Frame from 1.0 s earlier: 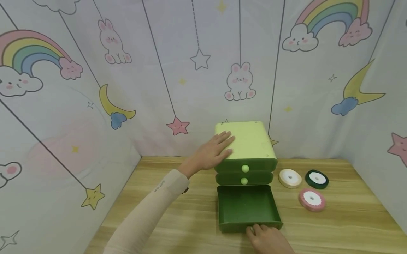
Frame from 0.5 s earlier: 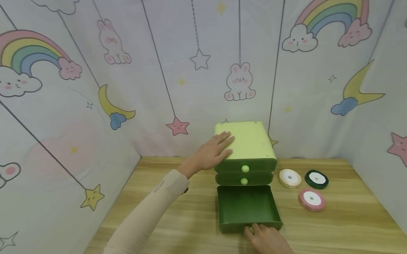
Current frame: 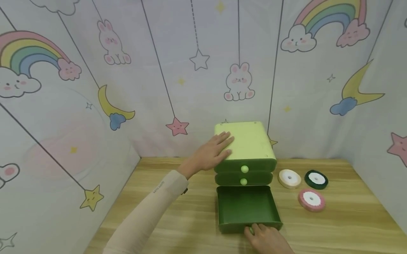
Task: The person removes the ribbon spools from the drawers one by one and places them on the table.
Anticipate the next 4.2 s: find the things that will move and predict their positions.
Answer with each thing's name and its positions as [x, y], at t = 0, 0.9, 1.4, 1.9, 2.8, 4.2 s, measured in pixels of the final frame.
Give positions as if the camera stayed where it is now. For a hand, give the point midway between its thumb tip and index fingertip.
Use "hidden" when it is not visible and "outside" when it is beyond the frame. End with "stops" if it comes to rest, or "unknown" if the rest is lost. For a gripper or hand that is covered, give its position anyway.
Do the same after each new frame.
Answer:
green plastic drawer: [248, 210] [248, 205] [246, 200] [245, 197] [243, 192] [243, 190]
right hand: [241, 241] [244, 228] [245, 214] [243, 205] [240, 196] [239, 195]

